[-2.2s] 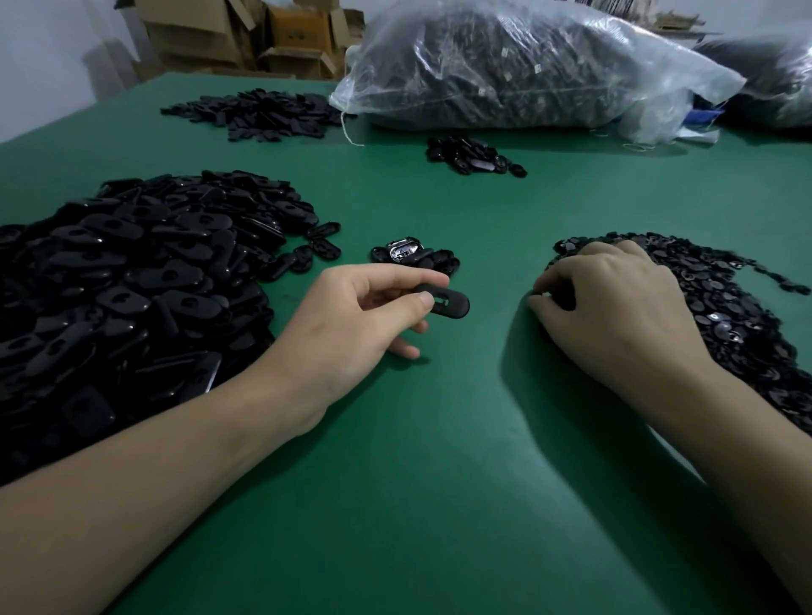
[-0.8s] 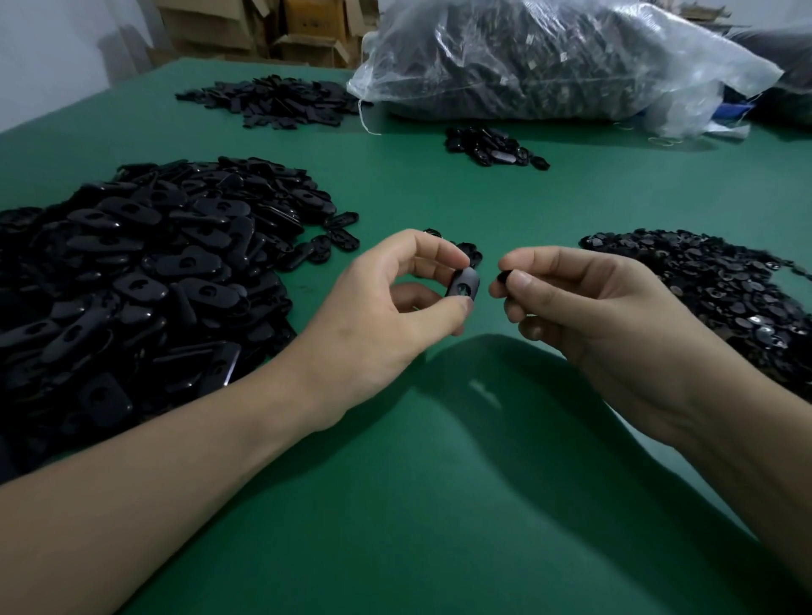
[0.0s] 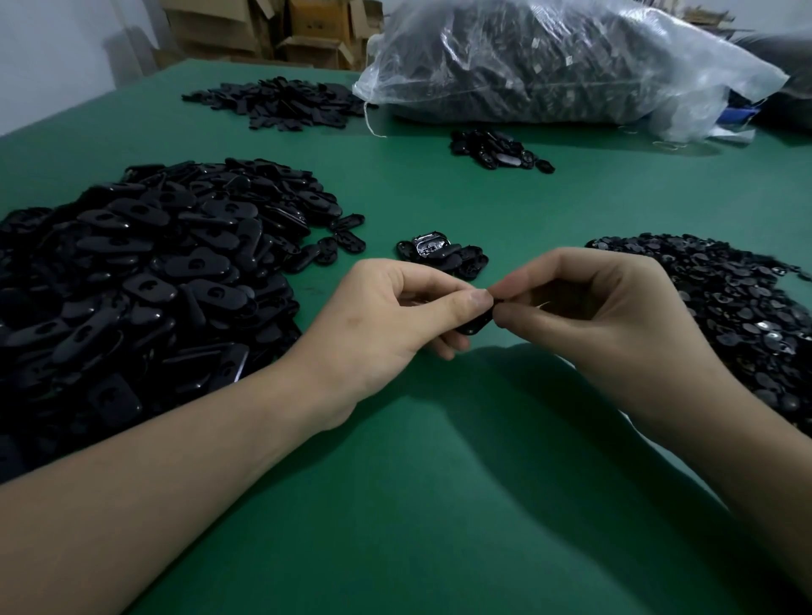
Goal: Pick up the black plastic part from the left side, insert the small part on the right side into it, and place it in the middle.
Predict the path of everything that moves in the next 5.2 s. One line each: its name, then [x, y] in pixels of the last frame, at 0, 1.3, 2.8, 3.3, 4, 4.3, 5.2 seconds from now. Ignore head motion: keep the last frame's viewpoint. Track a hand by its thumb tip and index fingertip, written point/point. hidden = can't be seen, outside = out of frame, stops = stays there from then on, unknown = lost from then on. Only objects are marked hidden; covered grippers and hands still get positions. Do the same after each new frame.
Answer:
black oval plastic shell: [476, 317] [484, 283] [488, 291] [495, 292] [489, 279] [486, 284] [501, 277]
small black round button: [495, 303] [504, 286] hidden hidden hidden hidden hidden
left hand: [478, 303]/[483, 309] [479, 312]/[483, 271] [482, 314]/[495, 278] [478, 307]/[494, 281] [481, 298]/[484, 276] [482, 299]/[482, 284] [493, 291]/[495, 273]
right hand: [495, 311]/[496, 297] [506, 287]/[505, 299] [491, 298]/[510, 299] [505, 309]/[515, 297] [499, 306]/[491, 287] [502, 313]/[497, 284] [514, 302]/[510, 278]

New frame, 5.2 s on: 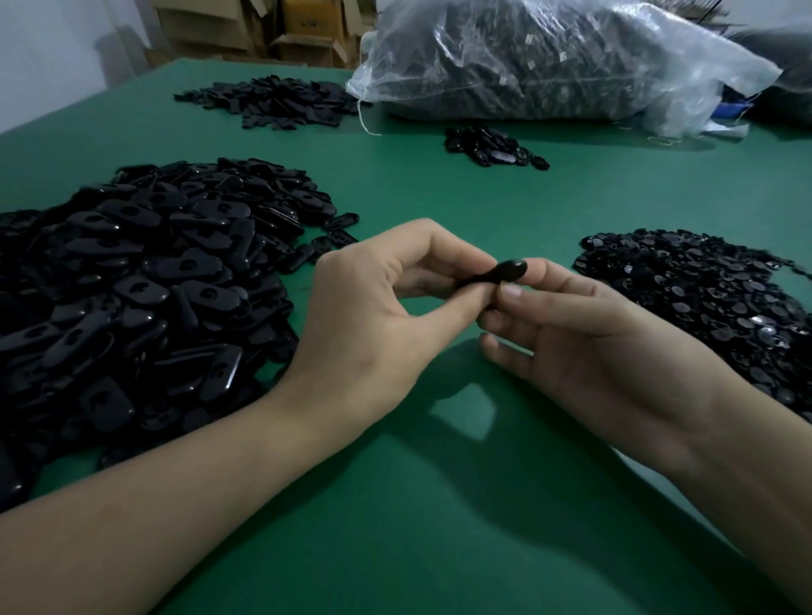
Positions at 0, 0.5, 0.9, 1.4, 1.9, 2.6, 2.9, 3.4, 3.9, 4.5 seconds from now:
black oval plastic shell: [495, 275] [485, 280] [481, 290] [477, 301] [476, 317] [483, 311] [478, 281] [485, 278] [483, 278] [486, 288]
left hand: [487, 289]/[488, 271] [482, 301]/[481, 272] [476, 310]/[484, 285] [457, 296]/[485, 283] [457, 305]/[486, 286] [479, 315]/[492, 276] [475, 293]/[483, 247] [480, 297]/[493, 273] [474, 292]/[488, 267] [465, 272]/[478, 264]
right hand: [508, 299]/[503, 275] [505, 290]/[498, 270] [496, 304]/[499, 293] [502, 308]/[502, 299] [497, 317]/[494, 317] [498, 313]/[506, 297] [485, 304]/[485, 297] [483, 305]/[493, 286] [493, 308]/[487, 280] [498, 312]/[490, 277]

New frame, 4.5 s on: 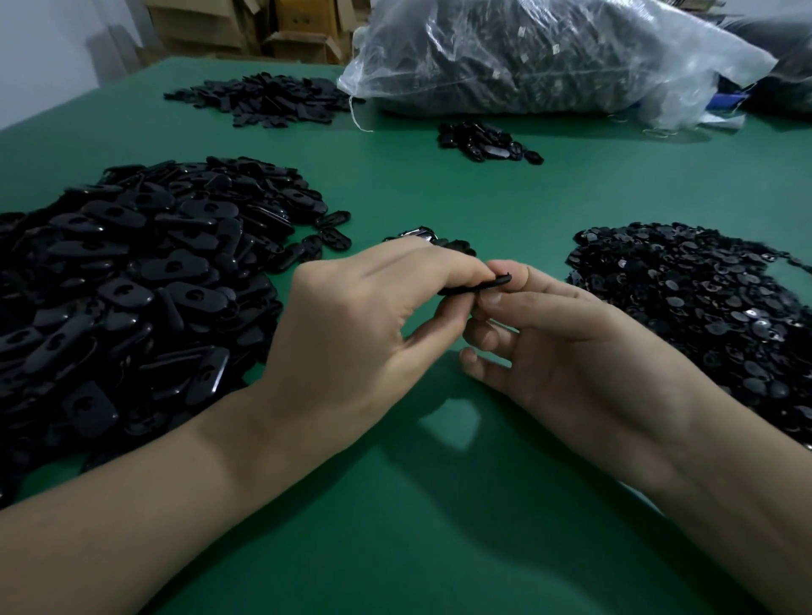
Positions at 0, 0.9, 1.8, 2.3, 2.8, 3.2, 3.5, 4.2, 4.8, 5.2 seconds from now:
black oval plastic shell: [476, 285] [469, 281] [450, 257] [450, 257] [450, 257] [450, 257] [450, 257] [450, 257] [450, 257] hidden
black oval plastic shell: hidden hidden hidden hidden hidden hidden [319, 278] [374, 255] [471, 301] [469, 306]
small black round button: hidden hidden [543, 335] [531, 318] [531, 313] hidden hidden hidden hidden [496, 274]
left hand: [453, 270]/[467, 261] [464, 293]/[468, 260] [273, 245]/[258, 205] [241, 235]/[292, 218] [273, 210]/[336, 178] [337, 259]/[346, 208] [323, 296]/[335, 253] [377, 273]/[380, 254] [455, 300]/[483, 280] [462, 292]/[474, 265]
right hand: [486, 310]/[478, 274] [484, 280]/[495, 297] [519, 247]/[512, 245] [527, 308]/[534, 311] [528, 312]/[532, 308] [488, 302]/[500, 301] [487, 309]/[498, 308] [477, 296]/[495, 297] [520, 265]/[499, 263] [511, 276]/[485, 271]

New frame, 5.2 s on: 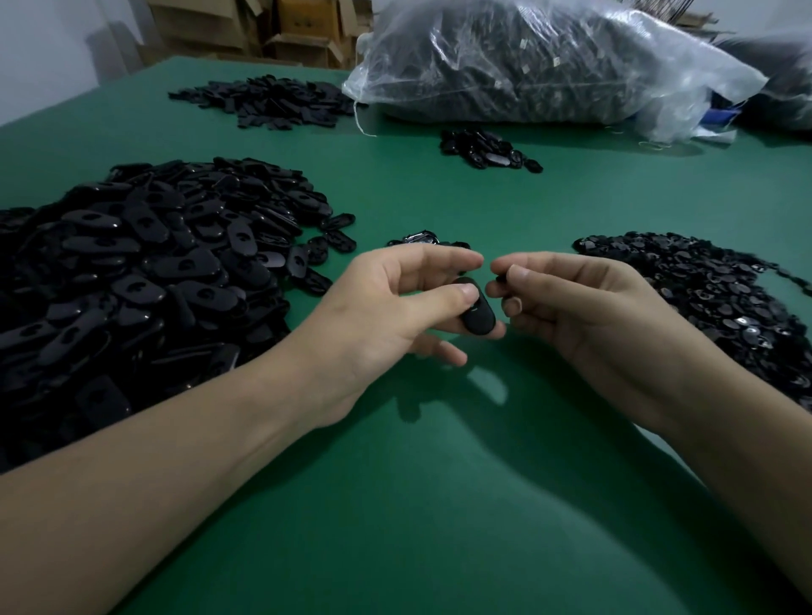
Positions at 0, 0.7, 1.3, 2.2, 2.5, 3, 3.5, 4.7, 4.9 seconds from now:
black oval plastic shell: [473, 308] [468, 308] [464, 273] [477, 276] [477, 279] [477, 285] [478, 285] [477, 270] [476, 270]
left hand: [467, 294]/[479, 269] [471, 292]/[462, 269] [461, 306]/[472, 238] [468, 307]/[478, 256] [471, 308]/[480, 261] [468, 308]/[481, 267] [472, 304]/[478, 267] [467, 287]/[480, 261] [467, 283]/[481, 257]
right hand: [515, 281]/[490, 275] [514, 300]/[495, 280] [514, 293]/[497, 281] [493, 281]/[495, 275] [485, 287]/[486, 282] [491, 291]/[488, 291] [484, 294]/[490, 295] [487, 294]/[481, 269] [491, 293]/[483, 261]

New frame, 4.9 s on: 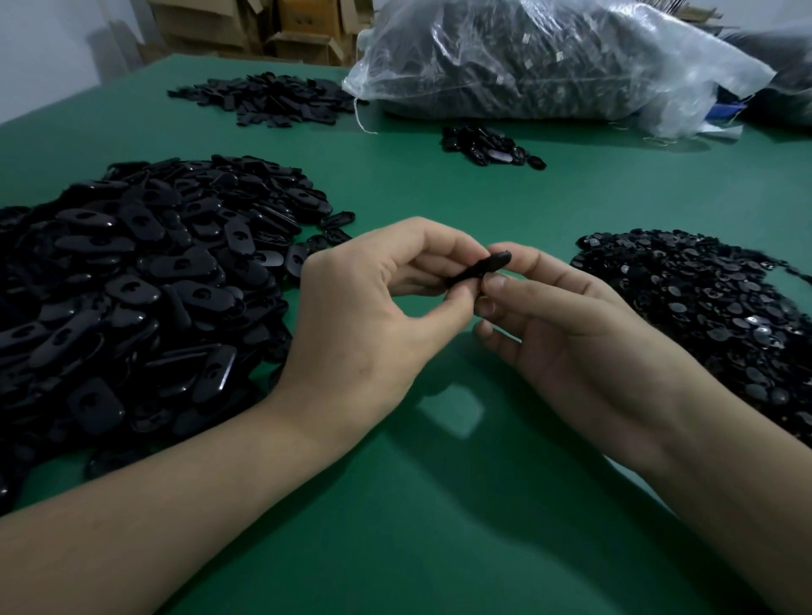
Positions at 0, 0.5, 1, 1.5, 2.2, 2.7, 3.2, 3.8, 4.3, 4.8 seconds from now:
black oval plastic shell: [480, 269] [483, 266] [485, 267] [483, 271] [486, 277] [477, 289] [474, 285] [401, 274] [413, 280] [413, 280]
left hand: [470, 283]/[484, 255] [473, 282]/[485, 253] [474, 281]/[489, 251] [474, 286]/[486, 258] [466, 284]/[484, 257] [460, 280]/[478, 265] [473, 305]/[474, 263] [413, 283]/[415, 255] [350, 257]/[365, 222] [322, 276]/[327, 263]
right hand: [495, 293]/[486, 259] [502, 291]/[488, 258] [502, 290]/[489, 257] [499, 292]/[486, 258] [495, 299]/[484, 260] [497, 315]/[493, 268] [495, 280]/[492, 288] [558, 283]/[555, 276] [570, 316]/[546, 304] [574, 304]/[547, 289]

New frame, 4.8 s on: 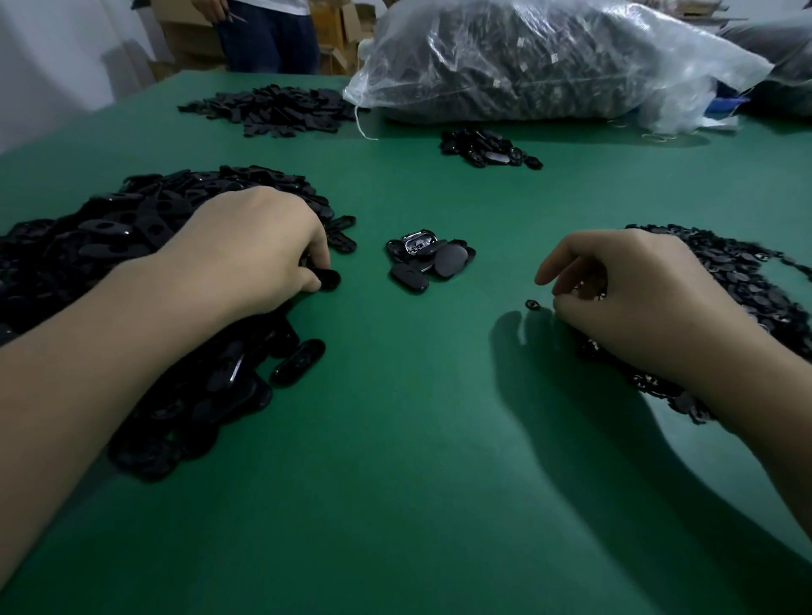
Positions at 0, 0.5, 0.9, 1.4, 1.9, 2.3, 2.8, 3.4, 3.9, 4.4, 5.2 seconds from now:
black oval plastic shell: [320, 278] [393, 268] [467, 304] [469, 297] [440, 276] [432, 268] [440, 269] [465, 278] [468, 282] [470, 283] [466, 290]
small black round button: [533, 304] [527, 302] [515, 289] [494, 266] [486, 261] [478, 261] [472, 265] hidden hidden hidden hidden
left hand: [324, 276]/[328, 264] [396, 282]/[383, 268] [441, 297]/[472, 302] [459, 314]/[470, 274] [447, 291]/[472, 259] [441, 285]/[472, 250] [433, 272]/[463, 254] [464, 302]/[471, 269] [461, 301]/[471, 269] [463, 305]/[472, 273] [461, 306]/[467, 285]
right hand: [563, 297]/[537, 283] [528, 303]/[524, 297] [523, 290]/[529, 290] [501, 278]/[491, 260] [514, 284]/[495, 265] [505, 274]/[493, 274] [498, 274]/[484, 274] [486, 288]/[486, 290] [480, 291]/[485, 295] [476, 294]/[487, 298] [466, 299]/[479, 305]

